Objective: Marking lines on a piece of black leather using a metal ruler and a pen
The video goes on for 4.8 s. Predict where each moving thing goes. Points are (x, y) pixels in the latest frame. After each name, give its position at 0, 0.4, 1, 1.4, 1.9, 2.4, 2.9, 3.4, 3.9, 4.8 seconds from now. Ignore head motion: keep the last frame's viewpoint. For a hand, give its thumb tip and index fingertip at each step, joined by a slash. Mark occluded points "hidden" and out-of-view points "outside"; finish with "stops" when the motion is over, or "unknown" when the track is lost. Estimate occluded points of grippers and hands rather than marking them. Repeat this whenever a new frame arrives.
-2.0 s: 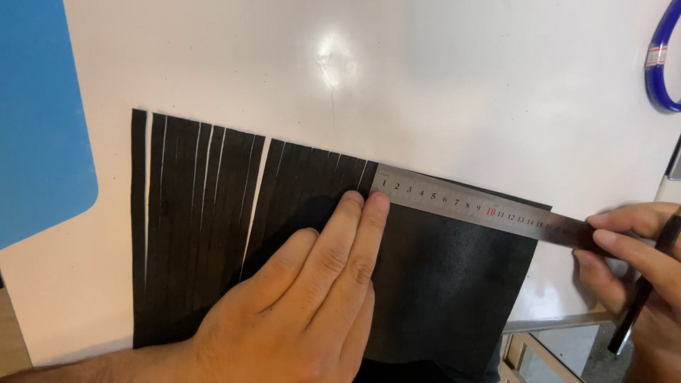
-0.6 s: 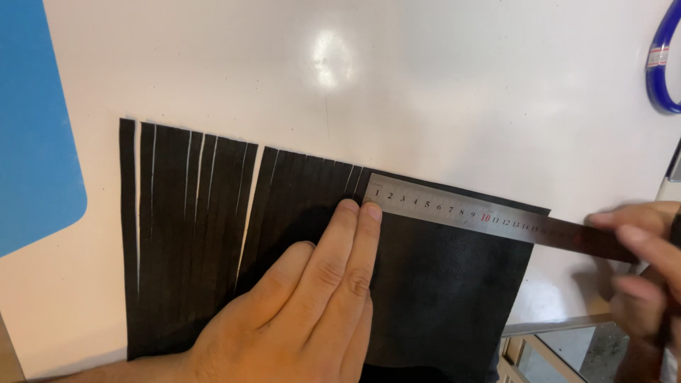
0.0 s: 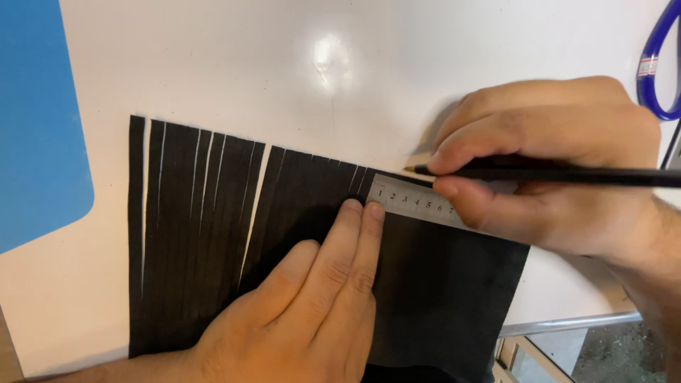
black fringed leather piece: (303, 223) (303, 223) (303, 223) (303, 223) (303, 223) (303, 223) (303, 223) (303, 223) (303, 223) (308, 275)
metal ruler: (431, 204) (431, 204) (431, 204) (431, 204) (431, 204) (431, 204) (431, 204) (431, 204) (431, 204) (604, 237)
black pen: (553, 174) (530, 189) (525, 187) (527, 188) (525, 188) (524, 189) (525, 189) (524, 195) (542, 168) outside
left hand: (369, 297)/(355, 278) (366, 277)/(358, 260) (366, 277)/(359, 251) (365, 278)/(366, 246) (368, 277)/(370, 241) (371, 278)/(378, 229) (366, 276)/(382, 220) (369, 283)/(379, 229) (376, 287)/(367, 260) outside/(334, 374)
right hand: (432, 183)/(445, 169) (415, 181)/(426, 168) (413, 190)/(423, 177) (415, 194)/(423, 179) (419, 201)/(423, 188) (419, 202)/(424, 186) (421, 204)/(426, 187) (420, 204)/(424, 190) (490, 209)/(479, 194) (632, 291)/(668, 260)

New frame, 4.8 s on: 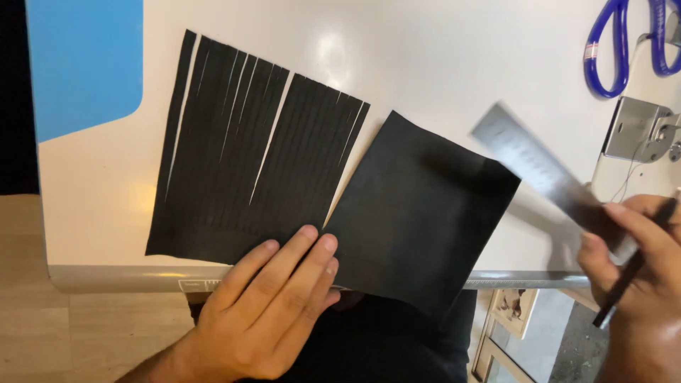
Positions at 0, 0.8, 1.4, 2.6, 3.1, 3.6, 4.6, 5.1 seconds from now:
black fringed leather piece: (319, 186) (318, 187) (316, 184) (335, 185) stops
metal ruler: (564, 191) (490, 276) (474, 272) (480, 272) (479, 267) (481, 264) (491, 262) (374, 243)
black pen: (634, 264) (553, 325) (538, 315) (541, 320) (527, 316) (531, 315) (558, 339) (430, 332)
left hand: (343, 299)/(338, 264) (332, 296)/(325, 269) (325, 293)/(319, 271) (312, 284)/(308, 288) (311, 284)/(299, 297) (302, 271)/(303, 273) (308, 260)/(292, 289) (298, 245)/(328, 228)
right hand: (587, 237)/(614, 208) (510, 293)/(522, 272) (496, 289)/(505, 265) (499, 294)/(507, 261) (496, 277)/(495, 264) (494, 274)/(502, 266) (523, 276)/(527, 258) (395, 324)/(399, 295)

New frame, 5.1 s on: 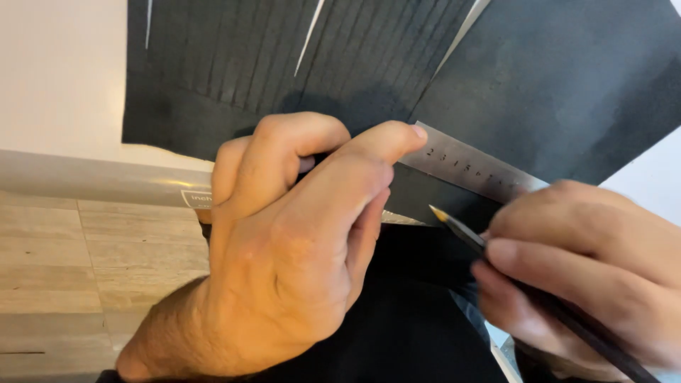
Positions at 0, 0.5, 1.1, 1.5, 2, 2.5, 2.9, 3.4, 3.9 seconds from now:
black fringed leather piece: (406, 74) (406, 74) (406, 74) (406, 74) (406, 74) (406, 74) (406, 74) (486, 34) outside
metal ruler: (490, 174) (490, 174) (490, 174) (490, 174) (490, 174) (490, 174) (613, 230) outside outside
black pen: (548, 302) (515, 270) (507, 263) (511, 271) (513, 269) outside outside outside outside
left hand: (361, 158)/(415, 133) (353, 160)/(404, 135) (353, 169)/(401, 142) (351, 173)/(402, 143) (354, 174)/(405, 142) (358, 174)/(417, 136) (409, 192)/(451, 152) (507, 179)/(541, 139) (538, 177)/(612, 25)
right hand: (483, 281)/(500, 246) (447, 240)/(463, 216) (443, 234)/(459, 214) (450, 246)/(460, 218) (447, 247)/(459, 218) outside/(667, 234) (637, 253)/(664, 240) outside outside

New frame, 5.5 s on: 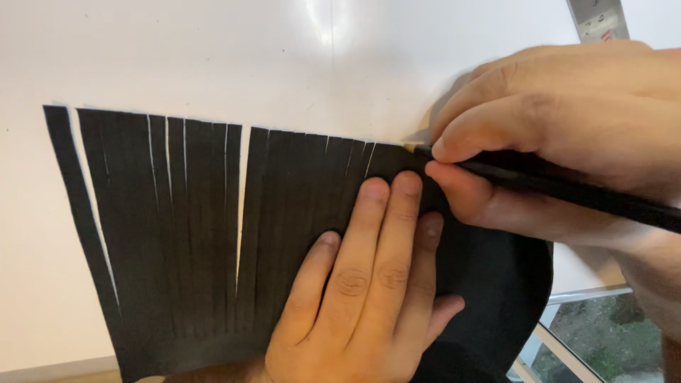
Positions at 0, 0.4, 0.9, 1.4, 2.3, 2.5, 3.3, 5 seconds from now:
black fringed leather piece: (309, 229) (309, 229) (309, 229) (308, 260) (307, 317) (313, 311) (328, 293) (351, 286)
metal ruler: (598, 19) (598, 19) (598, 19) (598, 19) (579, 106) (594, 120) (479, 257) (522, 305)
black pen: (553, 188) (548, 188) (540, 192) (592, 248) (673, 334) (672, 360) (591, 360) (637, 333)
left hand: (469, 300)/(427, 210) (468, 301)/(427, 215) (470, 302)/(428, 216) (477, 326)/(436, 229) (480, 371)/(461, 361) (477, 354)/(481, 340) (525, 370)/(465, 259) (535, 371)/(488, 258)
right hand: (627, 74)/(615, 74) (574, 80)/(562, 82) (578, 29)/(546, 41) unknown

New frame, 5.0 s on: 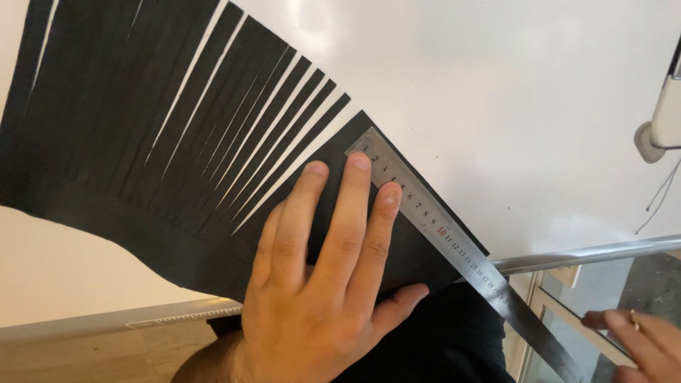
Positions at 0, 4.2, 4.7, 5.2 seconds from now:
metal ruler: (476, 268) (462, 253) stops
black pen: (638, 324) hidden hidden (519, 75)
left hand: (433, 290)/(390, 180) (405, 251)/(368, 164) (408, 253)/(368, 169) (418, 267)/(372, 172)

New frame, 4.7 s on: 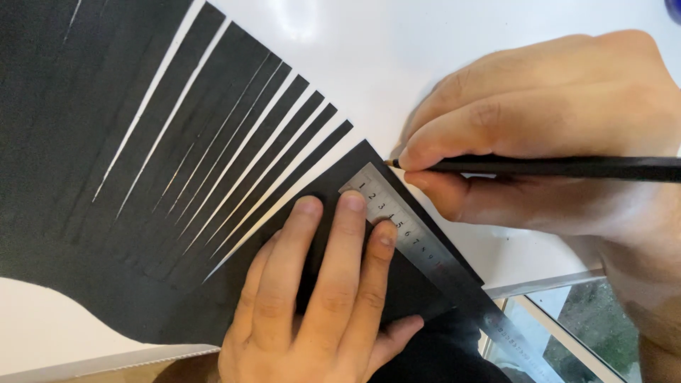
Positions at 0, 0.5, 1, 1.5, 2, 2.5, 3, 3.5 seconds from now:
black fringed leather piece: (229, 229) (229, 229) (232, 225) (225, 284) (234, 251) (246, 232) stops
metal ruler: (471, 301) (471, 301) (475, 276) (547, 266) (467, 284) stops
black pen: hidden (564, 143) outside (617, 352) (568, 343) stops
left hand: (435, 327)/(385, 219) (443, 340)/(391, 225) (420, 339)/(381, 251) outside outside/(251, 349) outside/(265, 331) outside/(279, 349) outside/(279, 354)

